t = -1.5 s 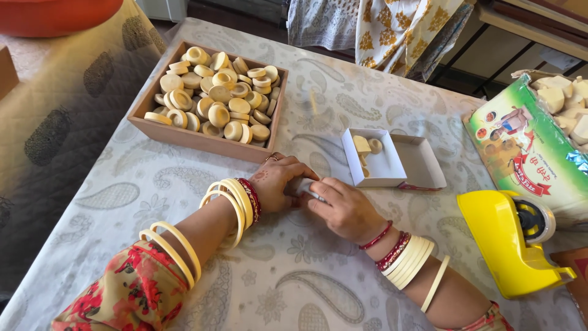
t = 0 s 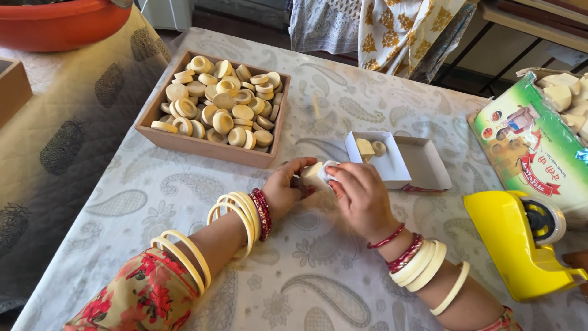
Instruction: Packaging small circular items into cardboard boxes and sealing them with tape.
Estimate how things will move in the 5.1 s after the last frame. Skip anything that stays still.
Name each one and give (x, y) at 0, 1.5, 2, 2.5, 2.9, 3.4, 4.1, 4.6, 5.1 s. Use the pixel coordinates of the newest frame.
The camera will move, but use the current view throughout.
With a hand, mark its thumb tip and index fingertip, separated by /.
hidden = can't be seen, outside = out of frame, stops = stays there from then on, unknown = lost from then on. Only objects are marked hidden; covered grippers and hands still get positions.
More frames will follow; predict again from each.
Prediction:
wooden spinning top with peg: (311, 174) (319, 168) (322, 175) (325, 183) (394, 143) (395, 148) (412, 138) (427, 139) (427, 139)
small white cloth: (328, 172) (335, 176) (335, 192) (346, 196) (406, 153) (396, 159) (397, 154) hidden hidden
left hand: (311, 190)/(316, 163) (314, 186)/(317, 162) (307, 185)/(318, 163) (319, 199)/(316, 171) (317, 201)/(314, 173) (313, 197)/(315, 176) (302, 182)/(303, 161) (297, 178)/(308, 147) (324, 219)/(336, 195)
right hand: (336, 179)/(333, 167) (339, 178)/(337, 168) (340, 180)/(329, 176) (326, 196)/(329, 167) (385, 150)/(399, 148) (376, 159)/(399, 156) (383, 158)/(389, 137) (335, 209)/(324, 176) unknown

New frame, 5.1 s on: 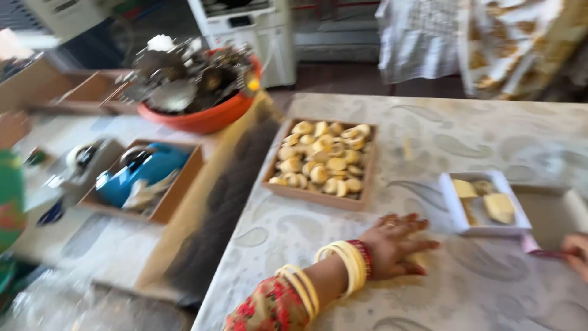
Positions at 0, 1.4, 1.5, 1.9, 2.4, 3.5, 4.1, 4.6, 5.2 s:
small white cloth: hidden hidden hidden hidden hidden hidden (486, 204) (431, 217) (433, 207)
small white cardboard box base: (483, 203) (461, 233) (459, 232) (457, 237) (448, 238) hidden hidden hidden hidden
printed box lid with pink sides: hidden (471, 204) (467, 207) (465, 215) (457, 216) (437, 219) (446, 219) (451, 208) (453, 210)
left hand: (421, 277)/(435, 249) (425, 237)/(427, 216) (431, 235)/(428, 203) (436, 231)/(440, 190) (432, 229)/(442, 200) (411, 190)/(416, 177) (440, 228)/(420, 183) (445, 250)/(414, 181) (444, 250)/(421, 183)

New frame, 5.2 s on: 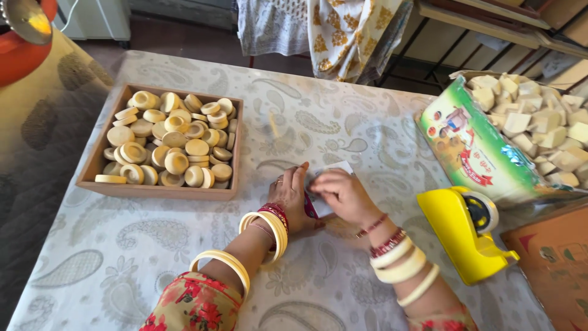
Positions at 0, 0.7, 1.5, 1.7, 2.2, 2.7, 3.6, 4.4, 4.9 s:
small white cloth: (312, 184) (318, 205) (353, 193) (358, 170) (355, 194) (358, 174) (370, 188) (358, 210) (356, 197)
printed box lid with pink sides: (331, 187) (329, 184) (326, 187) (317, 190) (317, 188) (314, 174) (323, 178) (316, 177) (322, 186)
left hand: (322, 224)/(301, 160) (322, 221)/(300, 158) (306, 219)/(302, 160) (294, 217)/(298, 164) (299, 217)/(296, 165) (320, 215)/(285, 160) (334, 230)/(323, 198) (322, 208)/(316, 175) (300, 214)/(312, 182)
right hand: (327, 189)/(316, 185) (329, 202)/(324, 205) (356, 197)/(345, 194) (357, 175)/(350, 169) (353, 191)/(349, 183) (357, 172)/(353, 163) (368, 189)/(363, 175) (361, 209)/(357, 199) (354, 195)/(355, 188)

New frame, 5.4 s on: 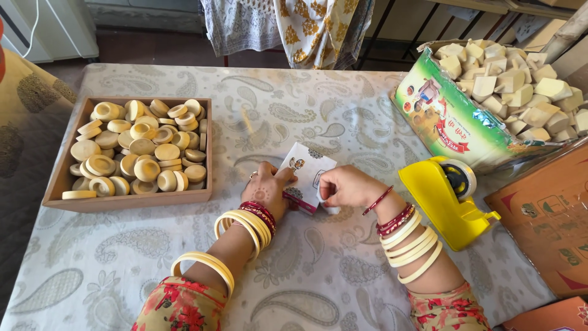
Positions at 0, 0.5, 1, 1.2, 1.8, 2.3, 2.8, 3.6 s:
small white cloth: (329, 204) (341, 203) (333, 153) (308, 156) (320, 197) (308, 154) (331, 178) (332, 161)
small white cardboard box base: hidden hidden (305, 176) (298, 179) (305, 175) (296, 188) (297, 171) hidden
printed box lid with pink sides: (308, 176) (306, 174) (297, 150) (288, 152) (295, 149) (275, 158) (282, 148) (306, 177)
left hand: (289, 202)/(293, 177) (310, 220)/(308, 178) (267, 155)/(276, 155) (273, 152)/(279, 157) (284, 153)/(291, 158) (283, 161)/(287, 159) (278, 160)/(280, 157) (273, 190)/(296, 176)
right hand: (326, 204)/(327, 200) (362, 197)/(350, 180) (343, 148)/(336, 142) (317, 162)/(308, 153) (336, 197)/(321, 204) (313, 170)/(299, 164) (339, 183)/(327, 180) (334, 164)/(324, 156)

